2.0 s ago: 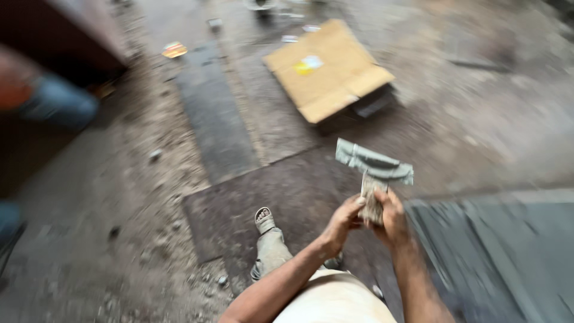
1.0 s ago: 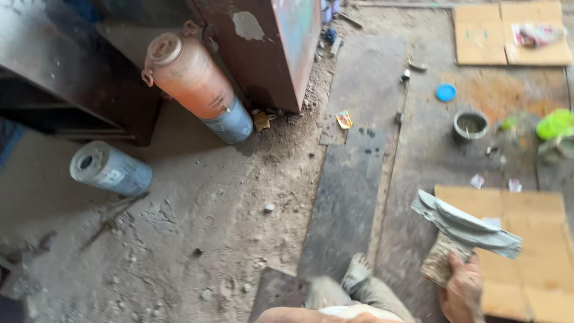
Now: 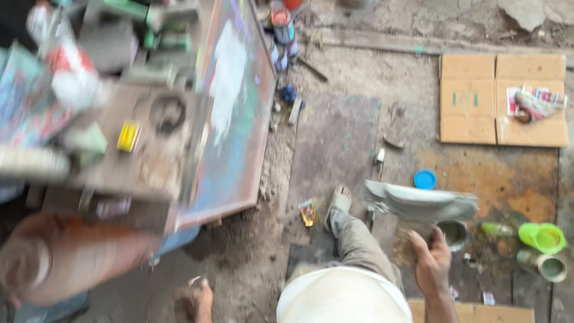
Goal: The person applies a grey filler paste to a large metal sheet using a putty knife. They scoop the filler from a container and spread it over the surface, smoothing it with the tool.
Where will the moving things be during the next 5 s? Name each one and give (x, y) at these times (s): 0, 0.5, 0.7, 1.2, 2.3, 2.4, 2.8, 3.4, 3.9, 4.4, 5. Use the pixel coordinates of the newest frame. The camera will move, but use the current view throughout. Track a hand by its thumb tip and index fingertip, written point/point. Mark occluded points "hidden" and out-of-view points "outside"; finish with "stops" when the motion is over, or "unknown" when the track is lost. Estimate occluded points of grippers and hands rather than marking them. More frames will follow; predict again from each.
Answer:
wide putty knife: (422, 208) (375, 14) outside outside outside outside outside outside outside outside outside
left hand: (205, 275)/(206, 271) (323, 107)/(319, 99) outside outside outside outside outside outside outside outside outside
right hand: (414, 235)/(418, 223) (400, 25)/(389, 29) outside outside outside outside outside outside outside outside outside

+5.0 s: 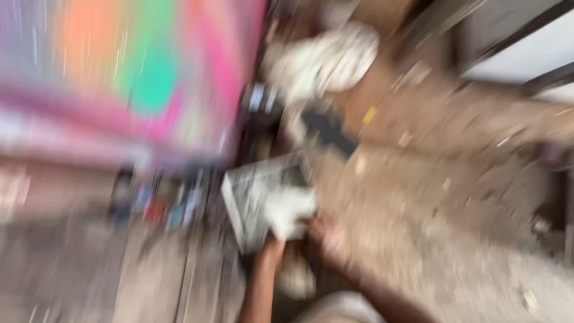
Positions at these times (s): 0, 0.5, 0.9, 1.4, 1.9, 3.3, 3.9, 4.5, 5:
wide putty knife: (283, 205) (288, 198) (287, 200) (277, 203) (276, 209) (271, 209) (277, 197) (285, 199) (283, 199)
rectangular metal scraper plate: (291, 223) (292, 215) (287, 213) (283, 197) (276, 194) (300, 187) (308, 203) (283, 209) (273, 199)
left hand: (292, 219)/(299, 217) (298, 213)/(306, 215) (300, 223)/(302, 218) (294, 233)/(290, 220) (291, 232)/(282, 219) (285, 228)/(287, 224) (295, 217)/(294, 210) (306, 237)/(306, 232) (294, 229)/(291, 220)
right hand: (302, 239)/(300, 220) (313, 226)/(301, 213) (308, 223)/(297, 211) (291, 209)/(291, 204) (285, 207)/(284, 199) (303, 198)/(305, 198) (314, 205)/(323, 202) (296, 209)/(290, 206) (286, 214)/(283, 204)

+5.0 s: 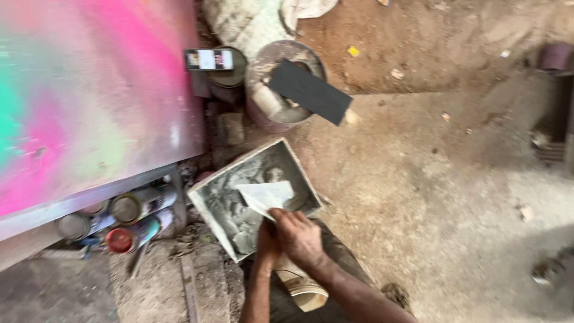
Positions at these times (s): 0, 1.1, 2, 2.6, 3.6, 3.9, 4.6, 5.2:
wide putty knife: (271, 193) (279, 214) (264, 200) (271, 249) (263, 269) (265, 256) (241, 270) (218, 282)
rectangular metal scraper plate: (258, 205) (264, 175) (285, 215) (279, 168) (276, 160) stops
wooden-handled hammer: hidden (331, 194) hidden hidden hidden hidden (312, 192) (341, 201)
small pale stick tool: hidden hidden hidden hidden (294, 105) (307, 157) hidden hidden
left hand: (292, 227)/(286, 216) (288, 236)/(285, 227) (285, 233)/(255, 218) (276, 276)/(256, 254) (286, 278)/(289, 268) (279, 273)/(281, 260) (259, 272)/(258, 263) (265, 275)/(262, 272)
right hand: (279, 220)/(273, 208) (289, 194)/(280, 181) (301, 221)/(291, 216) (292, 173)/(292, 165) (293, 113)/(298, 107) (302, 168)/(311, 159) (316, 198)/(320, 188) (334, 194)/(340, 192)

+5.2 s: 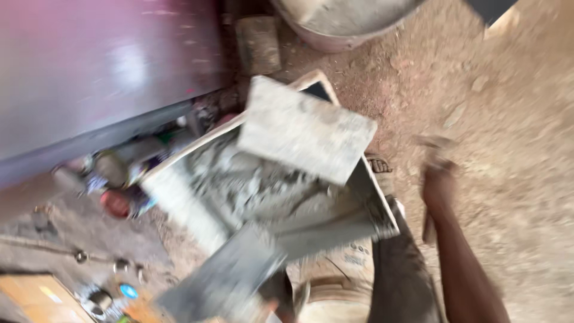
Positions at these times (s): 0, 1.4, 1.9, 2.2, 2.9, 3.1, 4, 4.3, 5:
wide putty knife: (224, 280) (305, 243) (327, 200) (320, 211) (352, 187) (341, 206) (343, 198) (204, 292) outside
wooden-handled hammer: (433, 179) outside (294, 289) (292, 281) (297, 276) (297, 276) (292, 302) outside outside
left hand: (290, 279)/(289, 269) outside/(292, 310) (290, 264)/(275, 261) (286, 256)/(269, 250) (291, 254)/(274, 244) (293, 254)/(275, 244) (276, 282)/(254, 262) outside/(201, 308) outside
right hand: (423, 163)/(436, 160) (354, 302)/(326, 224) (338, 211)/(331, 192) (321, 214)/(330, 199) (375, 192)/(360, 177) (371, 212)/(358, 198) (340, 182)/(340, 168) (172, 280)/(169, 252) outside

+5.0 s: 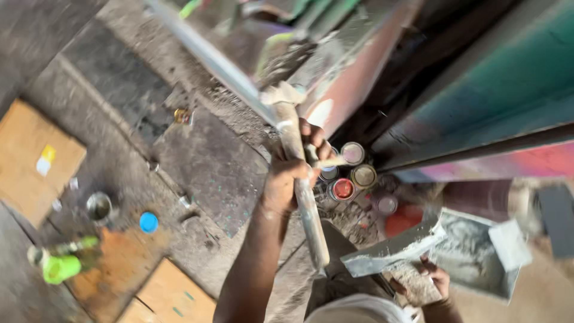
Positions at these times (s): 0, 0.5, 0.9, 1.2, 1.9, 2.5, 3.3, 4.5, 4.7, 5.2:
wide putty knife: (399, 256) (397, 288) outside outside (225, 199) outside outside outside outside outside
wooden-handled hammer: (299, 170) (307, 220) (371, 287) (312, 248) (154, 212) outside outside hidden hidden outside
small pale stick tool: (330, 162) (356, 260) (370, 311) hidden hidden hidden hidden hidden hidden hidden
left hand: (309, 178)/(308, 136) (316, 228)/(326, 218) (360, 298)/(372, 295) (320, 266)/(330, 261) (164, 220)/(163, 212) outside outside outside outside outside
right hand: (426, 265)/(411, 246) outside/(413, 301) outside outside (240, 244)/(238, 198) outside outside outside outside outside

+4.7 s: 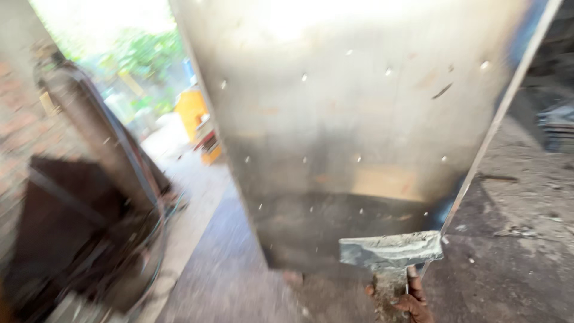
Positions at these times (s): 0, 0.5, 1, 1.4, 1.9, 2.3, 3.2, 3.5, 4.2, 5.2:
wide putty knife: (392, 255) (408, 125) outside outside outside outside (266, 17) (229, 12) (209, 23) (322, 110)
wooden-handled hammer: hidden (242, 100) (193, 58) (202, 71) (284, 95) (289, 100) (262, 116) (268, 115) (267, 125) (245, 143)
left hand: (236, 267)/(228, 265) (250, 108)/(244, 94) (175, 52)/(173, 46) (219, 56)/(200, 50) (318, 90)/(315, 83) (323, 92)/(322, 87) (294, 108)/(292, 104) (298, 103)/(295, 100) (294, 116)/(290, 117) (274, 139)/(272, 136)
right hand: (396, 283)/(395, 257) (400, 162)/(398, 132) (411, 33)/outside outside (387, 12)/outside (349, 30)/(336, 2) (273, 33)/(274, 31) (246, 37)/(241, 19) (216, 17)/(222, 15) (319, 130)/(316, 109)

